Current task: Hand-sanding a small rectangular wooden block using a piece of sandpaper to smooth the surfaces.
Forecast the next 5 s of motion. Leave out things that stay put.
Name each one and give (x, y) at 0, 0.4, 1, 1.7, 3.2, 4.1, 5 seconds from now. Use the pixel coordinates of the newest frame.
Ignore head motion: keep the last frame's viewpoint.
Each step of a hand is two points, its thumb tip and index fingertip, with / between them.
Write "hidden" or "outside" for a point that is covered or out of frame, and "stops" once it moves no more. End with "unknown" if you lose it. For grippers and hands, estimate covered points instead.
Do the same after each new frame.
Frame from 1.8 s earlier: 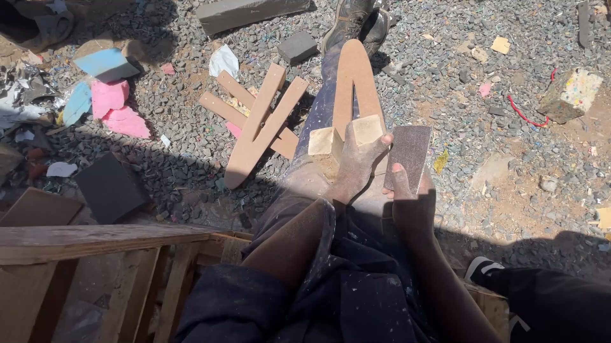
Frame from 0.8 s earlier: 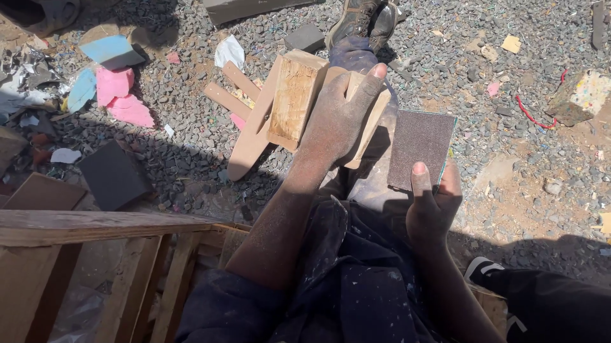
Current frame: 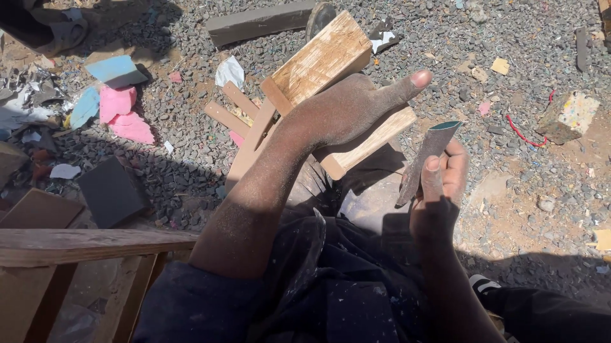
V-shaped wooden piece with two block legs: (334, 86) (345, 91) (348, 121) (353, 162) (364, 154) (378, 162) (379, 157)
folded dark sandpaper: (428, 160) (420, 152) (406, 154) (405, 174) (391, 170) (431, 169) (406, 174)
left hand: (417, 84)/(374, 136) (413, 75)/(406, 88) (394, 92)/(386, 108) (385, 145)/(387, 153) (355, 141)/(361, 147) (374, 147)/(387, 157) (375, 150)/(382, 159)
right hand: (431, 163)/(437, 137) (409, 156)/(433, 126) (395, 150)/(419, 131) (396, 166)/(418, 149) (384, 171)/(417, 143) (424, 162)/(452, 142) (396, 173)/(422, 148)

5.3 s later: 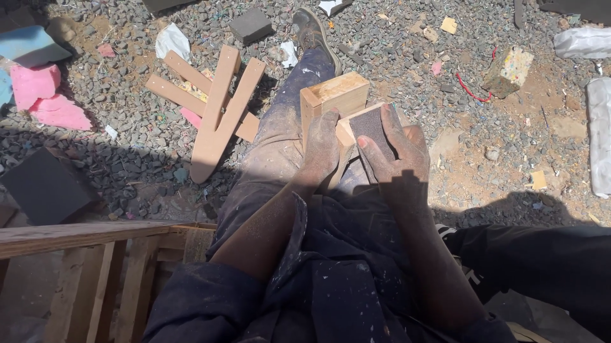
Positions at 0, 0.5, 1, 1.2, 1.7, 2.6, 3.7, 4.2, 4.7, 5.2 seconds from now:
folded dark sandpaper: (374, 134) (369, 121) (374, 136) (400, 129) (378, 136) (383, 145) (385, 131) (376, 123) (370, 117) (372, 139)
left hand: (336, 108)/(340, 120) (334, 111)/(341, 122) (337, 114)/(346, 127) (336, 113)/(349, 128) (323, 116)/(335, 108) (337, 117)/(340, 108) (339, 111)/(342, 100) (334, 106)/(355, 108) (332, 105)/(346, 106) (332, 109)/(348, 111)
right hand: (365, 137)/(387, 106) (361, 119)/(383, 92) (366, 133)/(386, 107) (390, 125)/(408, 102) (369, 139)/(384, 116) (370, 143)/(384, 121) (378, 126)/(400, 104) (369, 120)/(391, 98) (364, 116)/(380, 92) (360, 162)/(376, 116)

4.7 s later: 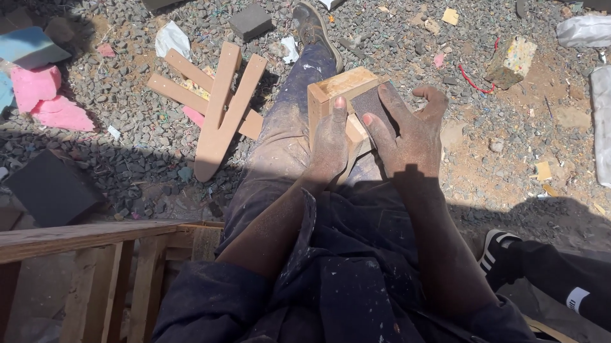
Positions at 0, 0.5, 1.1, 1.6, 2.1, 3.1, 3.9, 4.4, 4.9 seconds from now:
folded dark sandpaper: (374, 112) (376, 135) (379, 136) (382, 138) (386, 140) (377, 134) (405, 130) (402, 130) (390, 137)
right hand: (368, 112)/(383, 87) (365, 158)/(380, 112) (363, 163)/(370, 124) (377, 172)/(375, 132) (383, 176)/(377, 129) (380, 170)/(368, 128) (400, 164)/(398, 114) (387, 160)/(394, 111) (375, 172)/(385, 123)

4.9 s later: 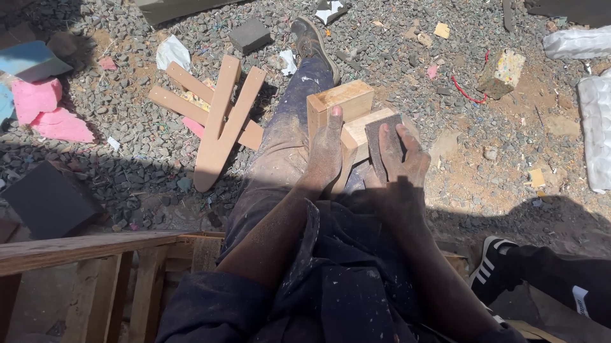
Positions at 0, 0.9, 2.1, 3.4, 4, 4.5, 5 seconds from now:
folded dark sandpaper: (386, 142) (380, 133) (360, 140) (382, 134) (372, 142) (370, 145) (372, 132)
left hand: (330, 112)/(340, 109) (337, 117)/(349, 115) (319, 120)/(332, 118) (334, 113)/(343, 111) (331, 117)/(340, 121) stops
right hand: (373, 176)/(381, 128) (382, 162)/(377, 124) (377, 173)/(353, 133) (361, 142)/(397, 108) (356, 138)/(389, 109) (349, 142)/(387, 127) (350, 128)/(393, 121)

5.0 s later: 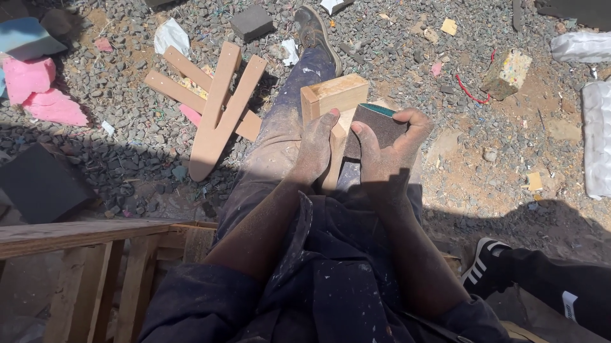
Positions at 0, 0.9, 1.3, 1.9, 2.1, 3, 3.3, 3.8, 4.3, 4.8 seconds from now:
V-shaped wooden piece with two block legs: (343, 117) (342, 117) (340, 120) (340, 119) (341, 120) (340, 122) (339, 123) (339, 122) (344, 114) (360, 81)
folded dark sandpaper: (374, 131) (373, 132) (361, 155) (360, 155) (363, 151) (391, 132) (381, 134) (379, 133) (389, 130) (433, 110)
left hand: (330, 109)/(338, 116) (327, 112)/(334, 113) (323, 115)/(328, 115) (323, 112)/(329, 115) (326, 114)/(332, 118) (324, 106)/(334, 108) (325, 112)/(335, 110) (326, 119)/(328, 111) (326, 116)/(327, 112) (344, 85)/(356, 115)
right hand: (352, 125)/(396, 119) (354, 121)/(393, 120) (342, 152)/(371, 150) (344, 152)/(373, 145) (345, 147)/(379, 134) (374, 139)/(395, 112) (363, 143)/(381, 113) (361, 150)/(380, 115) (367, 153)/(390, 115) (390, 133)/(436, 88)

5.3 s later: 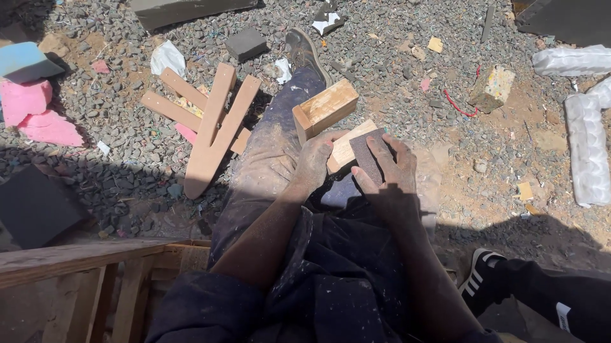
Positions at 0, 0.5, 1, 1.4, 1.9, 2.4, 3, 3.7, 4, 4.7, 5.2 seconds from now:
V-shaped wooden piece with two block legs: (337, 133) (337, 134) (336, 133) (343, 134) (345, 136) (343, 135) (346, 139) (350, 141) stops
folded dark sandpaper: (370, 155) (374, 156) (371, 160) (357, 170) (367, 163) (375, 159) (374, 162) (386, 160) (382, 161) (386, 160) (373, 165)
left hand: (330, 138)/(352, 131) (321, 134)/(342, 138) (318, 133)/(339, 135) (328, 136)/(344, 137) (334, 139)/(349, 139) (331, 137)/(347, 140) (328, 132)/(347, 142) (342, 142)/(356, 143) stops
right hand: (352, 171)/(371, 139) (356, 168)/(373, 140) (350, 176)/(368, 149) (349, 194)/(361, 183) (351, 180)/(365, 151) (360, 175)/(373, 147) (355, 169)/(372, 149) (369, 165)/(385, 148) (364, 167)/(382, 148) (367, 167)/(387, 149) (358, 174)/(364, 166)

